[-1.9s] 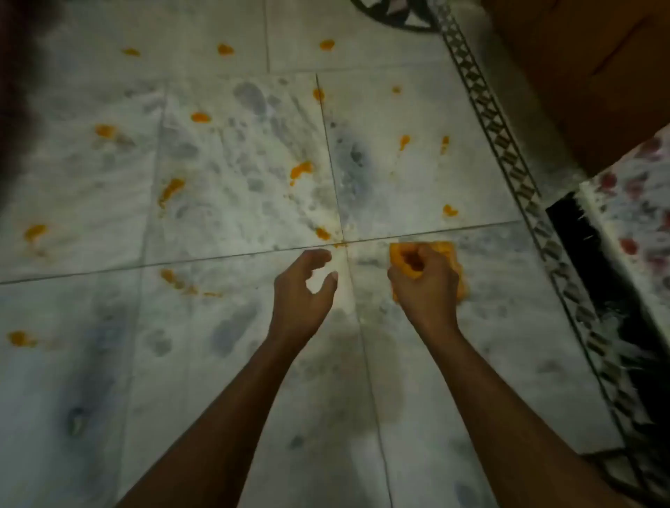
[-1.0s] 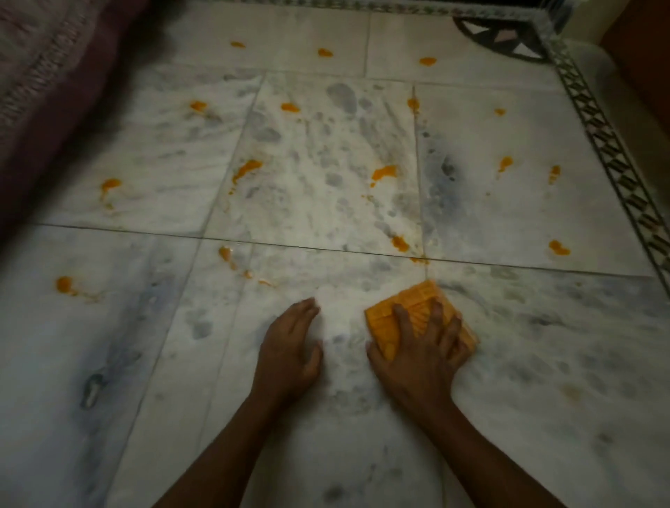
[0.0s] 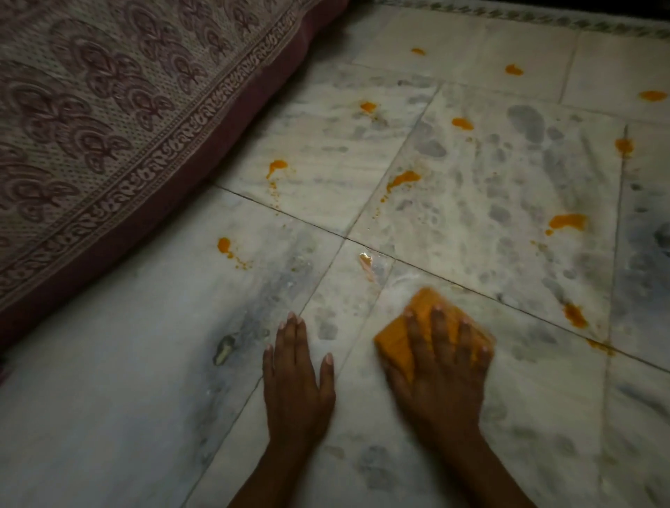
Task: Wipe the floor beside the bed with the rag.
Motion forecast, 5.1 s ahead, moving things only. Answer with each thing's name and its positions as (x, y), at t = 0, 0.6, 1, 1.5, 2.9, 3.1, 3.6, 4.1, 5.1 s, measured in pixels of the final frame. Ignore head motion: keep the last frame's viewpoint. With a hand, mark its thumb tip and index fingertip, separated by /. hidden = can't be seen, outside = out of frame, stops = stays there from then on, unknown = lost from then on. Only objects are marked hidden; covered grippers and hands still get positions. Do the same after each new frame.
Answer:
orange rag: (433, 335) (366, 254) (315, 231) (254, 239) (231, 248) (269, 259) (308, 261) (323, 228) (287, 156)
left hand: (326, 359)/(298, 323) (223, 308)/(192, 296) (221, 313)/(190, 294) (170, 283)/(152, 264) (169, 283)/(152, 262) (171, 285)/(155, 266) (178, 286)/(165, 265) (220, 254)/(221, 231) (226, 235)/(217, 211)
right hand: (389, 361)/(417, 318) (323, 261)/(349, 240) (275, 238)/(296, 216) (223, 261)/(235, 231) (198, 270)/(210, 245) (246, 286)/(253, 257) (274, 278)/(290, 248) (288, 231)/(297, 214) (262, 166)/(268, 152)

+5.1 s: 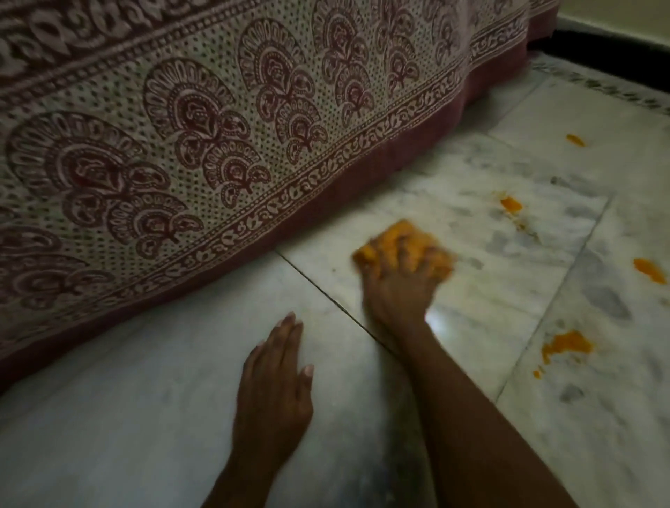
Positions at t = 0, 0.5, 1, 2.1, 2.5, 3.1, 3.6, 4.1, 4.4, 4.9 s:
orange rag: (403, 258) (336, 274) (342, 303) (529, 312) (583, 318) (520, 278) (503, 257) (475, 249) (506, 255) (488, 253)
left hand: (305, 367)/(299, 323) (300, 366)/(274, 326) (302, 366)/(272, 327) (414, 327)/(400, 286) (406, 320)/(400, 282) (408, 322)/(404, 283) (408, 283)/(391, 249) (406, 283)/(384, 247) stops
right hand: (367, 263)/(376, 242) (309, 298)/(309, 267) (316, 342)/(308, 304) (477, 320)/(491, 289) (542, 327)/(550, 296) (476, 276)/(489, 257) (463, 266)/(475, 244) (443, 265)/(449, 237) (464, 260)/(479, 240) (522, 229)/(516, 232)

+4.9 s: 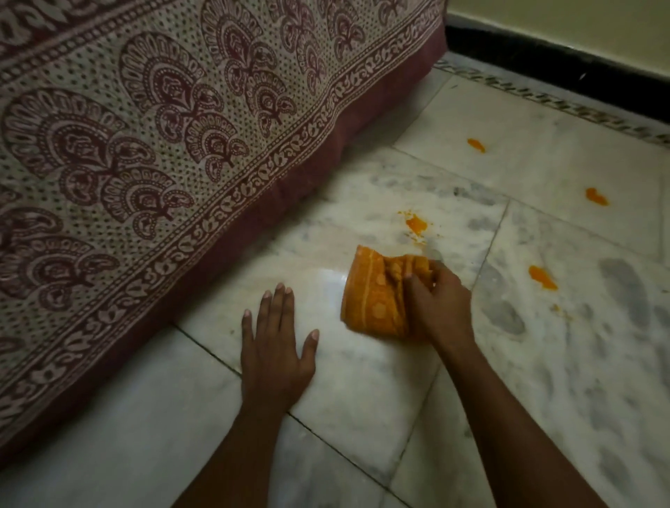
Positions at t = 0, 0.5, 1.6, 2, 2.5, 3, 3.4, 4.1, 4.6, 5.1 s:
orange rag: (386, 293) (340, 319) (387, 300) (418, 319) (460, 270) (405, 221) (416, 212) (402, 246) (429, 243) (450, 243)
left hand: (312, 332)/(286, 292) (252, 339)/(217, 313) (274, 366)/(234, 316) (314, 351)/(306, 304) (343, 284)/(336, 251) (342, 286)/(337, 251) (345, 286)/(337, 250) (344, 283)/(322, 247) stops
right hand: (413, 267)/(412, 265) (307, 339)/(312, 312) (354, 299)/(364, 279) (388, 306)/(402, 286) (422, 250)/(442, 236) (378, 207)/(390, 196) (385, 194)/(401, 187) (377, 254)/(374, 237) (401, 244)/(403, 229) (415, 240)/(425, 222)

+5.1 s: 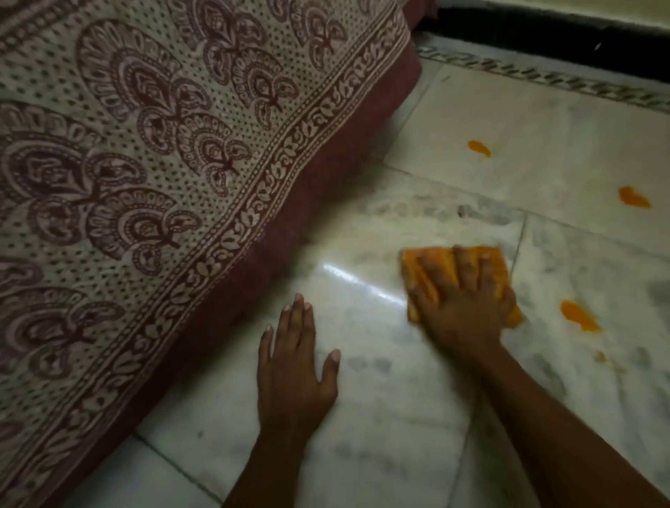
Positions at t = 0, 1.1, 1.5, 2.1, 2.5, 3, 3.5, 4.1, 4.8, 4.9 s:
orange rag: (460, 286) (468, 241) (494, 205) (432, 209) (460, 177) (489, 162) (484, 154) (527, 150) (490, 113) (455, 123)
left hand: (332, 354)/(306, 308) (371, 243)/(359, 216) (374, 234)/(361, 205) (374, 237)/(372, 209) (406, 191)/(405, 166) (424, 179)/(417, 155) stops
right hand: (416, 285)/(427, 258) (426, 225)/(442, 212) (456, 184)/(472, 175) (397, 215)/(403, 198) (428, 180)/(432, 163) (457, 166)/(463, 151) (454, 162)/(458, 150) (496, 147)/(506, 141) (460, 101)/(469, 94) (428, 129)/(429, 119)

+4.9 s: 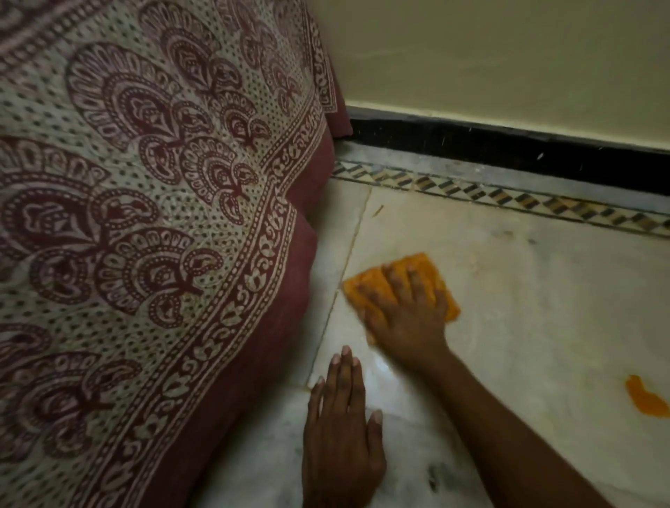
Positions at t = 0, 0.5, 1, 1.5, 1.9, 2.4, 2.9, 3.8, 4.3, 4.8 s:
orange rag: (400, 297) (438, 323) (517, 407) (623, 445) (574, 367) (566, 356) (549, 344) (618, 373) (626, 375) outside
left hand: (375, 414)/(356, 364) (376, 415)/(357, 364) (393, 443)/(387, 386) (499, 431)/(477, 374) (500, 426)/(479, 371) (502, 423)/(481, 371) (502, 424)/(481, 370) (508, 428)/(482, 371) (509, 430)/(485, 372) (515, 488)/(494, 425)
right hand: (367, 314)/(366, 288) (397, 335)/(400, 305) (474, 415)/(474, 373) (575, 446)/(569, 399) (525, 369)/(529, 335) (519, 359)/(519, 331) (504, 346)/(507, 317) (566, 359)/(578, 332) (577, 364)/(584, 334) (577, 504)/(582, 456)

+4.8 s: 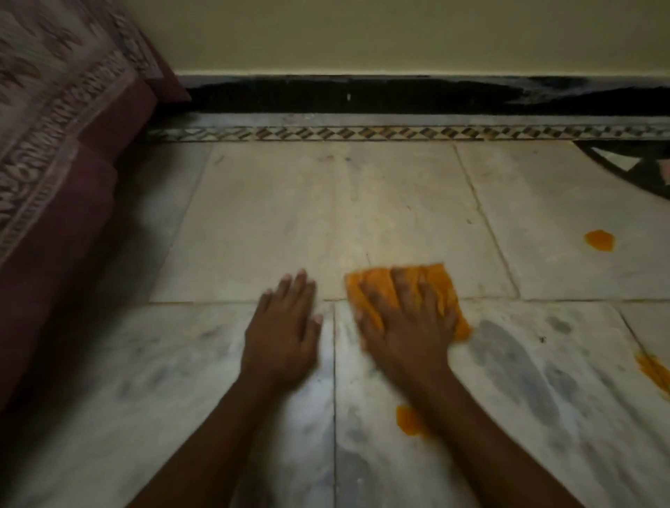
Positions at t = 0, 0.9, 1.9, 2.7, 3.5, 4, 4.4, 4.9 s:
orange rag: (406, 304) (433, 347) outside outside outside outside outside outside
left hand: (317, 313)/(308, 281) (311, 406)/(293, 353) outside outside outside outside outside outside
right hand: (365, 311)/(371, 282) (385, 350)/(395, 313) outside/(461, 503) outside outside outside outside outside

